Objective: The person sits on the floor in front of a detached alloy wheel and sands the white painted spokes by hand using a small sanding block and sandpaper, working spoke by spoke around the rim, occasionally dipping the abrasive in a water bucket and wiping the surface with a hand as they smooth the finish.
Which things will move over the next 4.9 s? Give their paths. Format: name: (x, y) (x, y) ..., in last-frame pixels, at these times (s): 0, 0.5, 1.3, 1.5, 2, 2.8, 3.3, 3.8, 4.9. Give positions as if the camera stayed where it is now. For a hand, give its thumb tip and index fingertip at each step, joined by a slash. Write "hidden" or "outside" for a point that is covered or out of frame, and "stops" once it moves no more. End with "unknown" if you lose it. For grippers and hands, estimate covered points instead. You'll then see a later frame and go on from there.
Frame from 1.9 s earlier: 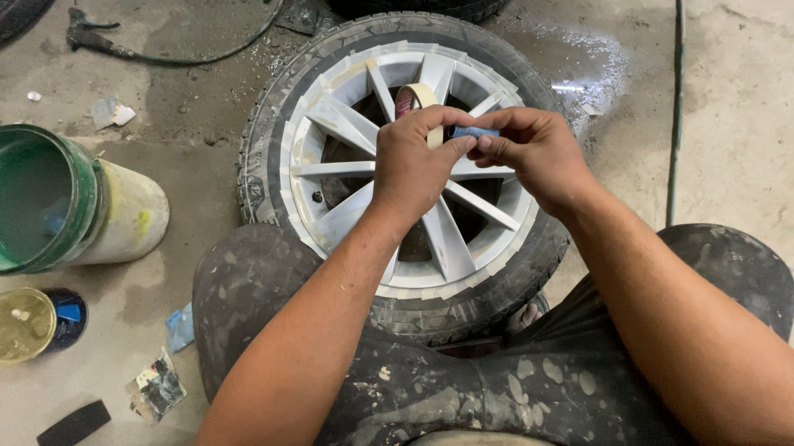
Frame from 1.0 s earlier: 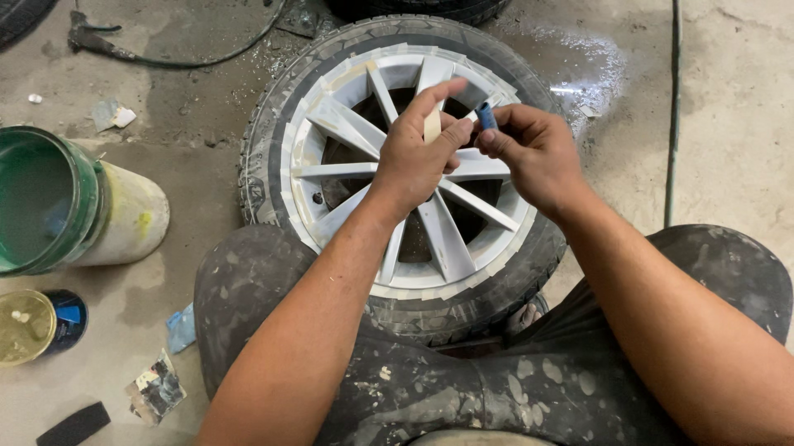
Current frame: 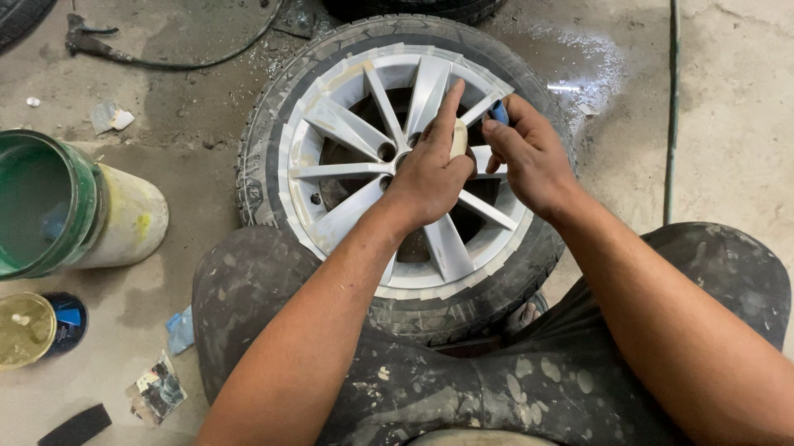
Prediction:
roll of cream masking tape: (457, 140) (463, 158) (413, 101) (412, 121) (423, 128) (413, 129) (416, 140) (421, 142) (428, 130)
small rolled blue sandpaper tube: (499, 114) (505, 131) (584, 81) (533, 114) (500, 123) (469, 134) (467, 138) (466, 138) (475, 141)
left hand: (462, 164)/(455, 81) (468, 180)/(472, 90) (454, 114)/(449, 108) (464, 118)/(432, 99) (451, 132)/(439, 112) (460, 135)/(428, 106) (454, 140)/(428, 112) (457, 133)/(434, 114) (461, 137)/(443, 107)
right hand: (488, 124)/(485, 131) (473, 140)/(475, 140) (540, 88)/(537, 97) (502, 121)/(502, 127) (481, 121)/(469, 127) (463, 143)/(460, 143) (464, 149)/(459, 138) (464, 150)/(451, 136) (462, 156)/(458, 126)

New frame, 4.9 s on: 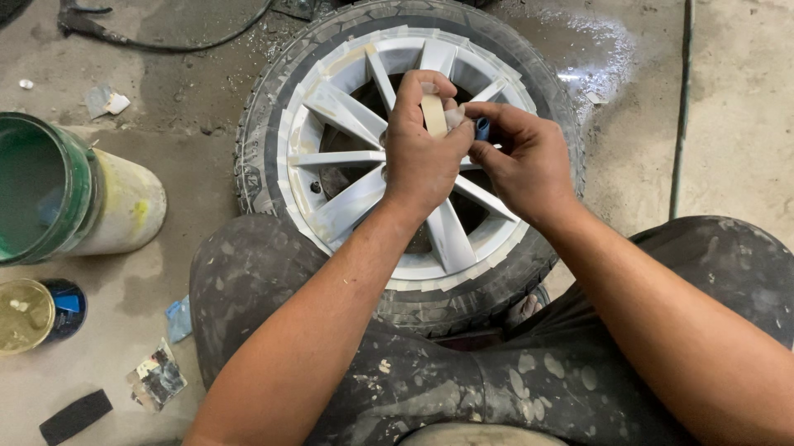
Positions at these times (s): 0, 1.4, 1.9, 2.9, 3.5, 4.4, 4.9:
roll of cream masking tape: (433, 116) (410, 116) (407, 114) (431, 113) stops
small rolled blue sandpaper tube: (481, 129) (468, 132) (465, 125) (476, 121) (478, 129) (481, 122) (475, 130)
left hand: (466, 125)/(449, 93) (457, 114)/(424, 91) (445, 107)/(417, 84) (475, 122)/(451, 91) (461, 110)/(441, 84) (473, 117)/(445, 87) (471, 117)/(445, 88)
right hand: (468, 144)/(464, 113) (456, 160)/(464, 89) (461, 151)/(459, 120) (469, 140)/(477, 141) (478, 129)/(479, 121) (478, 125)/(480, 118) (473, 132)/(477, 123)

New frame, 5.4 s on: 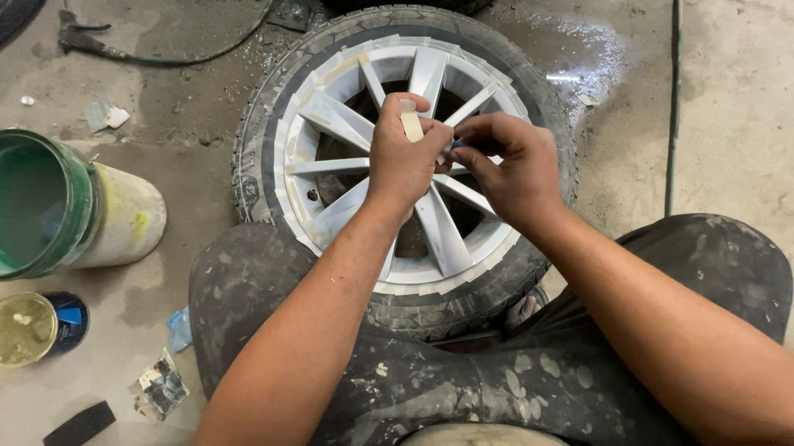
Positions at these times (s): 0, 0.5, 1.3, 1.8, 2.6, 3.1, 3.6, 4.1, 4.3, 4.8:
roll of cream masking tape: (412, 125) (408, 113) (417, 101) (416, 105) (419, 118) (426, 134) (407, 105) (427, 123) (429, 125) (421, 121)
small rolled blue sandpaper tube: (454, 146) (451, 141) (466, 138) (468, 136) (483, 121) (479, 119) (458, 117) (465, 132) (468, 134) (464, 128)
left hand: (447, 130)/(428, 107) (452, 111)/(431, 96) (472, 146)/(458, 107) (470, 146)/(452, 111) (482, 138)/(458, 118) (468, 131)/(448, 119) (454, 127)/(436, 105) (476, 137)/(451, 119) (479, 140)/(454, 124) (466, 136)/(442, 111)
right hand: (453, 152)/(460, 134) (457, 143)/(461, 134) (481, 123)/(475, 129) (478, 123)/(472, 137) (496, 111)/(489, 95) (482, 125)/(494, 112) (487, 115)/(479, 98) (480, 124)/(483, 120) (478, 126)/(486, 123) (476, 133)/(491, 127)

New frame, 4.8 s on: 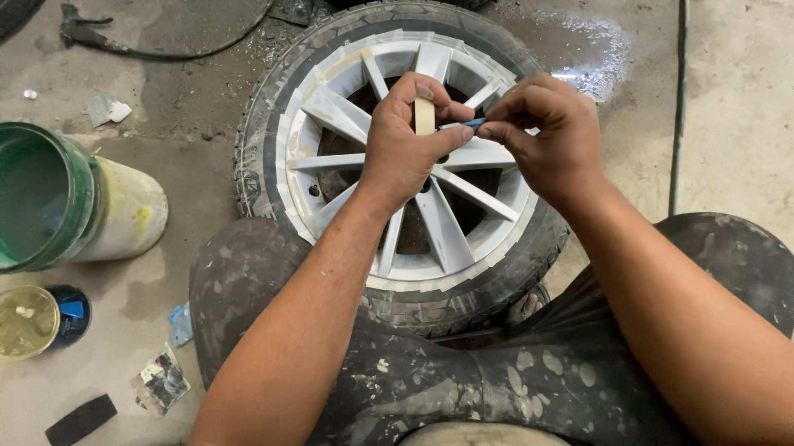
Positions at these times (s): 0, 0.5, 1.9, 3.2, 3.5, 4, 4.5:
roll of cream masking tape: (424, 116) (426, 118) (447, 137) hidden (442, 129) (473, 158) (460, 142)
small rolled blue sandpaper tube: (468, 124) (464, 125) (485, 125) hidden (553, 128) (489, 149) (495, 129)
left hand: (469, 132)/(445, 106) (473, 135)/(446, 107) (484, 134)/(471, 131) (486, 135)/(485, 141) (476, 121)/(467, 111) (502, 155)/(494, 144) (493, 148)/(486, 129)
right hand: (480, 129)/(495, 123) (478, 133)/(490, 130) (500, 106)/(499, 107) (502, 101)/(512, 110) (554, 68)/(557, 80) (496, 100)/(497, 108) (512, 124)/(526, 118)

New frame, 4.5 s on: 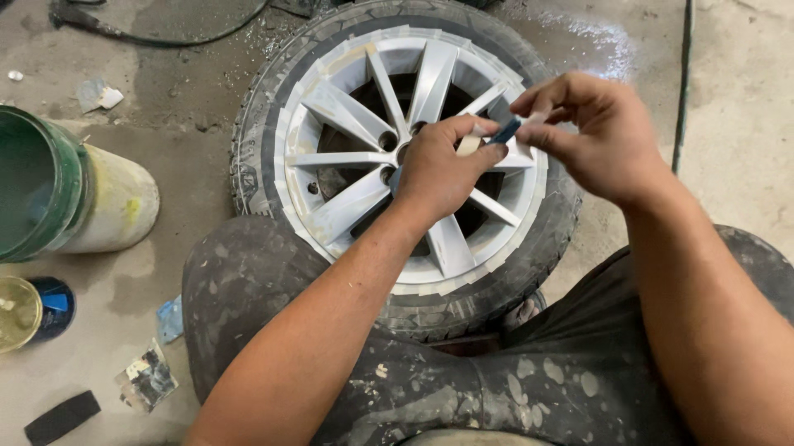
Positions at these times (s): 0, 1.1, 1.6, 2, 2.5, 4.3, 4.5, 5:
roll of cream masking tape: (468, 145) (467, 139) (476, 118) (433, 123) (447, 144) hidden hidden hidden
small rolled blue sandpaper tube: (505, 133) (489, 167) (503, 158) (472, 120) (493, 127) hidden hidden hidden
left hand: (502, 152)/(495, 132) (491, 181)/(489, 156) (501, 166)/(497, 149) (478, 131)/(463, 117) (490, 141)/(484, 131) outside/(206, 25) outside/(208, 29) outside/(219, 19)
right hand: (524, 128)/(538, 123) (500, 152)/(512, 149) (513, 136)/(515, 132) (499, 132)/(506, 140) (500, 139)/(493, 114) (312, 173)/(303, 166) (316, 170)/(312, 167) (307, 178)/(310, 174)

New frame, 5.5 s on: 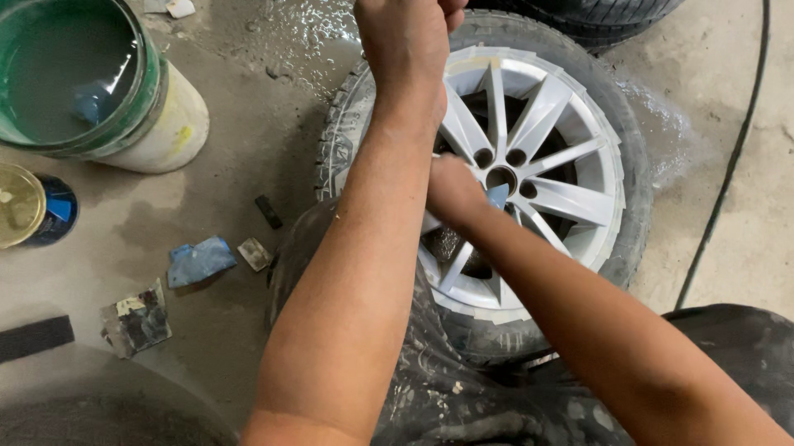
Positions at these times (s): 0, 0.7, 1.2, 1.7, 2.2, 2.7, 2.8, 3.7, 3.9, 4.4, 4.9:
roll of cream masking tape: hidden hidden hidden hidden hidden hidden hidden (603, 133) (599, 119) (452, 197) outside
small rolled blue sandpaper tube: hidden hidden hidden hidden hidden hidden hidden (627, 163) (632, 168) (509, 189) outside
left hand: outside outside outside outside/(445, 4) outside outside outside (620, 167)/(637, 136) (628, 174)/(635, 149) (484, 212)/(488, 185) outside
right hand: (406, 176)/(408, 175) (396, 180)/(408, 179) (425, 158)/(435, 134) (417, 174)/(413, 165) (401, 183)/(414, 183) (397, 190)/(406, 192) (395, 189)/(404, 189) (650, 163)/(620, 157) (642, 174)/(625, 166) (603, 213)/(592, 186) (556, 229)/(549, 198)

